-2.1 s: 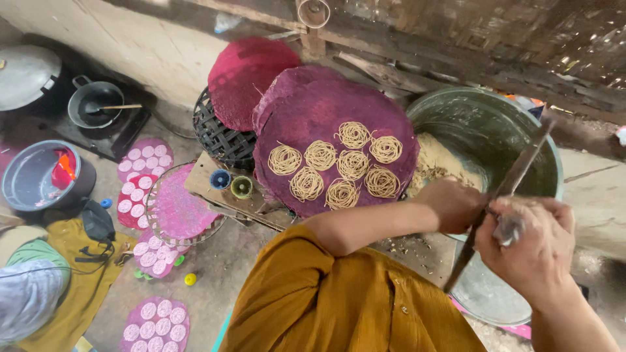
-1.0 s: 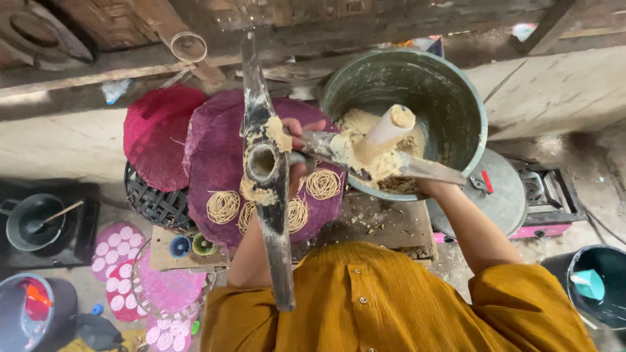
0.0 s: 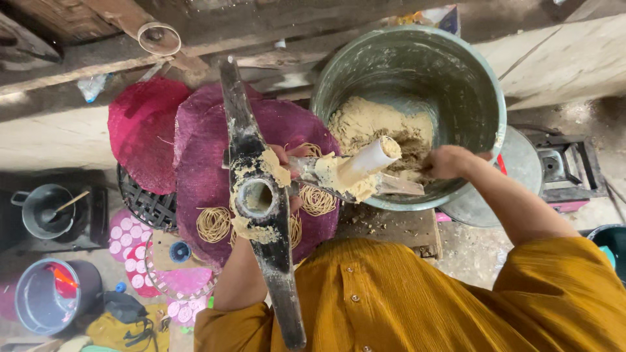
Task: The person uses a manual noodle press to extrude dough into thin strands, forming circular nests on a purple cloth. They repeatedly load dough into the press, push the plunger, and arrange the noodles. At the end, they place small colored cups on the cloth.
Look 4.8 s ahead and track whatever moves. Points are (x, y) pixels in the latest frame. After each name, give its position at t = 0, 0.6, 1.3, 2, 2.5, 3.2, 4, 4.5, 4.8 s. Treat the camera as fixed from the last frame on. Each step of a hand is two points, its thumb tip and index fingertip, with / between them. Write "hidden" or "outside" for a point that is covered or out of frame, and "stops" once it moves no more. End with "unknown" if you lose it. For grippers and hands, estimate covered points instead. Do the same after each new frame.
black noodle press barrel with handles: (258, 198) (260, 202) (261, 203) (261, 211) (274, 201) (352, 179) (366, 156) (353, 156) (320, 154)
wooden press plunger with handles: (350, 176) (350, 179) (346, 182) (348, 190) (339, 224) (383, 206) (391, 175) (377, 186) (369, 196)
wooden dough spatula: (440, 163) (413, 171) (431, 175) (415, 171) (460, 154) (489, 149) (492, 133) (470, 146) (441, 141)
lump of pale yellow dough: hidden hidden hidden hidden (398, 152) (372, 191) (359, 167) (348, 163) (323, 138)
left hand: (296, 189)/(293, 167) (301, 191)/(299, 169) (300, 189)/(301, 167) (300, 200)/(302, 178) (307, 205)/(312, 187) (354, 186)/(353, 166) (347, 159)/(349, 143) (346, 149)/(347, 148) (337, 147)/(346, 137)
right hand: (418, 177)/(418, 169) (378, 175)/(376, 169) (412, 178)/(403, 173) (391, 176)/(389, 168) (464, 168)/(463, 152) (469, 175)/(462, 145) (476, 149)/(486, 131) (459, 165)/(453, 153) (433, 152)/(445, 133)

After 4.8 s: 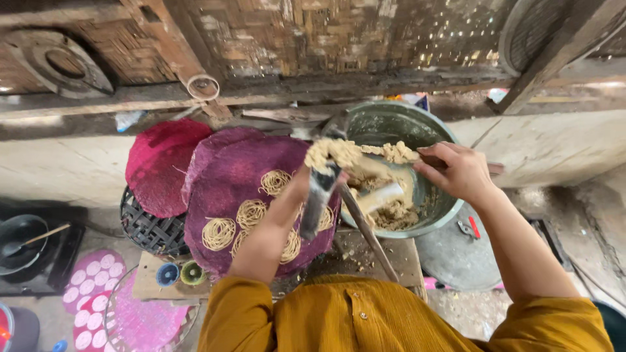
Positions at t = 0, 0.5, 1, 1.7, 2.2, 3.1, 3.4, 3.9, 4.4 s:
black noodle press barrel with handles: (326, 171) (350, 183) (362, 190) (364, 187) (352, 167) (354, 169) (358, 173) (348, 171) (307, 143)
wooden press plunger with handles: (364, 210) (374, 199) (382, 207) (382, 205) (376, 200) (376, 205) (375, 211) (370, 202) (361, 195)
wooden dough spatula: (421, 156) (434, 153) (428, 161) (434, 151) (424, 150) (413, 183) (411, 185) (415, 185) (414, 176)
lump of pale yellow dough: (331, 154) (349, 167) (363, 177) (362, 175) (349, 156) (353, 156) (357, 160) (349, 162) (307, 139)
left hand: (340, 166)/(347, 160) (345, 178)/(342, 176) (354, 190)/(353, 186) (351, 187)/(353, 178) (352, 168)/(346, 159) (350, 167)/(347, 165) (350, 170)/(352, 164) (352, 172)/(346, 160) (328, 163)/(334, 147)
right hand: (415, 164)/(423, 151) (440, 161)/(447, 150) (394, 180)/(390, 172) (412, 166)/(405, 161) (434, 165)/(438, 153) (413, 189)/(420, 184) (403, 192)/(415, 189) (413, 192)/(421, 185) (413, 181)/(419, 172)

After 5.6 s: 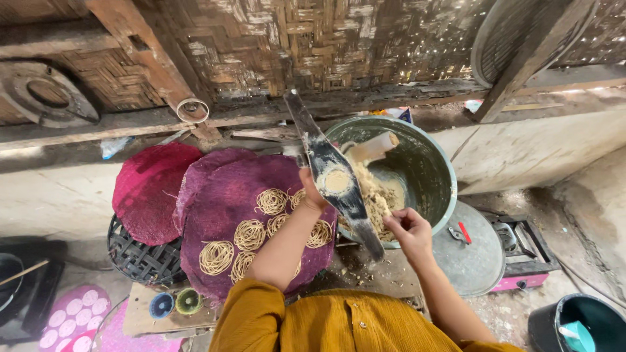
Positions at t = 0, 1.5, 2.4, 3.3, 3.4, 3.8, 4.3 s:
black noodle press barrel with handles: (335, 181) (273, 225) (207, 302) (238, 258) (239, 253) (295, 214) (308, 244)
wooden press plunger with handles: (362, 154) (280, 211) (182, 297) (257, 242) (261, 236) (324, 196) (339, 202)
wooden dough spatula: (389, 217) hidden (372, 225) stops
round purple cloth mat with noodle nests: (259, 227) (259, 227) (266, 224) (264, 224) (266, 218) (270, 208) (270, 208)
left hand: (303, 152)/(338, 144) (292, 242)/(286, 225) (183, 285)/(203, 262) (262, 266)/(254, 228) (265, 264)/(256, 224) (311, 228)/(306, 210) (254, 216)/(250, 137)
right hand: (387, 218)/(391, 217) (299, 266)/(291, 210) (340, 208)/(334, 217) (338, 214)/(337, 222) (338, 231)/(335, 238) (374, 239)/(345, 232) (403, 243)/(350, 251)

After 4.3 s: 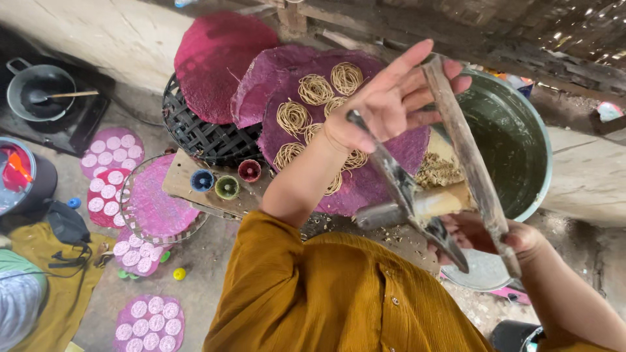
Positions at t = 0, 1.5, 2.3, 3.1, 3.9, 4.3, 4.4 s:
black noodle press barrel with handles: (406, 198) (395, 182) (413, 145) (415, 139) (421, 140) (427, 117) (421, 97)
wooden press plunger with handles: (469, 171) (422, 175) (446, 137) (443, 134) (447, 139) (460, 108) (451, 87)
left hand: (372, 147)/(418, 48) (331, 74)/(355, 91) (360, 27)/(405, 17) (358, 16)/(403, 5) (380, 27)/(422, 21) unknown
right hand: (514, 243)/(427, 218) (459, 235)/(436, 224) (495, 192)/(453, 189) (469, 185)/(458, 184) (472, 189)/(466, 180) (501, 149)/(475, 155) (485, 134)/(462, 148)

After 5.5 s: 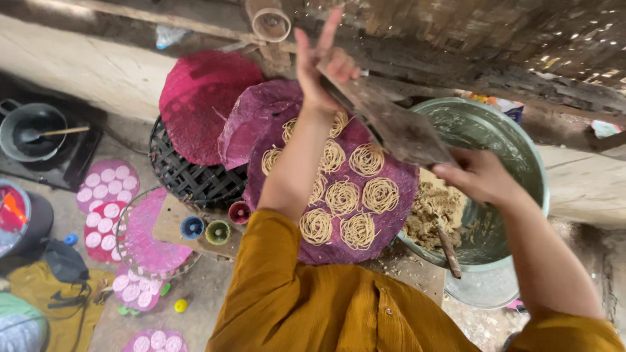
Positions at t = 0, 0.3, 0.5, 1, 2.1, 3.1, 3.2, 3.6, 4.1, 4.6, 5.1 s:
black noodle press barrel with handles: (383, 139) (360, 154) (384, 162) (389, 117) (376, 101) (390, 114) (403, 115) (458, 169) (452, 314) (408, 274) (400, 276)
wooden press plunger with handles: (401, 127) (386, 150) (406, 157) (407, 104) (386, 86) (397, 101) (409, 96) (489, 170) (459, 311) (404, 288) (393, 291)
left hand: (292, 35)/(338, 13) (286, 53)/(331, 37) (315, 64)/(356, 53) outside outside (276, 21)/(310, 8) (252, 22)/(295, 4) (137, 203)/(157, 176) (204, 224)/(217, 210) (210, 268)/(220, 256) (248, 202)/(247, 194)
right hand: (439, 167)/(440, 158) (422, 185)/(424, 188) (438, 192)/(439, 192) (442, 136)/(439, 138) (424, 123)/(432, 110) (431, 134)/(430, 138) (440, 135)/(435, 136) (502, 246)/(496, 214) outside/(503, 331) (431, 310)/(428, 287) (414, 305)/(421, 285)

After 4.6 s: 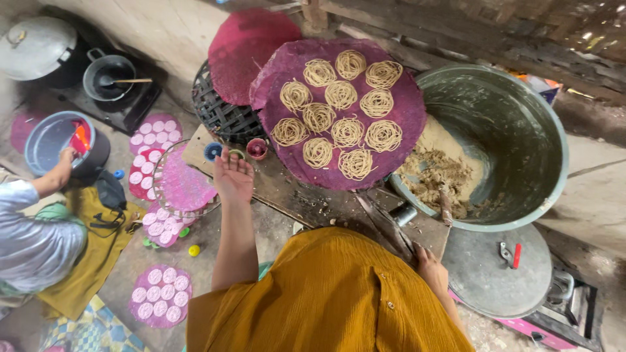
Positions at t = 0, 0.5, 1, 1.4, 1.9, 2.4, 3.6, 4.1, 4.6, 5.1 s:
black noodle press barrel with handles: (396, 223) (386, 216) (376, 211) (380, 208) (380, 208) (380, 208) (380, 208) (380, 208) (380, 208) hidden
wooden press plunger with handles: (389, 233) (375, 225) (360, 214) (363, 219) stops
round purple cloth mat with noodle nests: (342, 114) (342, 114) (336, 112) (332, 111) (329, 111) (327, 102) stops
small red cup: (257, 149) (257, 149) (257, 149) (257, 149) (257, 149) (257, 149) (211, 140) (223, 137) (211, 120) (302, 122)
left hand: (212, 150)/(223, 143) (253, 98)/(255, 98) (255, 81)/(254, 89) (258, 85)/(253, 89) (255, 84)/(251, 87) (233, 105)/(223, 99) (202, 131)/(176, 114) (204, 132)/(181, 113) (200, 111)/(167, 90) (269, 128)/(264, 75)
right hand: (410, 253)/(412, 233) (391, 236)/(403, 220) (364, 223)/(374, 211) (388, 176)/(395, 167) (389, 126)/(395, 120) (413, 150)/(423, 144) (405, 134)/(412, 128) (400, 123)/(403, 116) (385, 124)/(389, 111) (282, 100)/(283, 86)

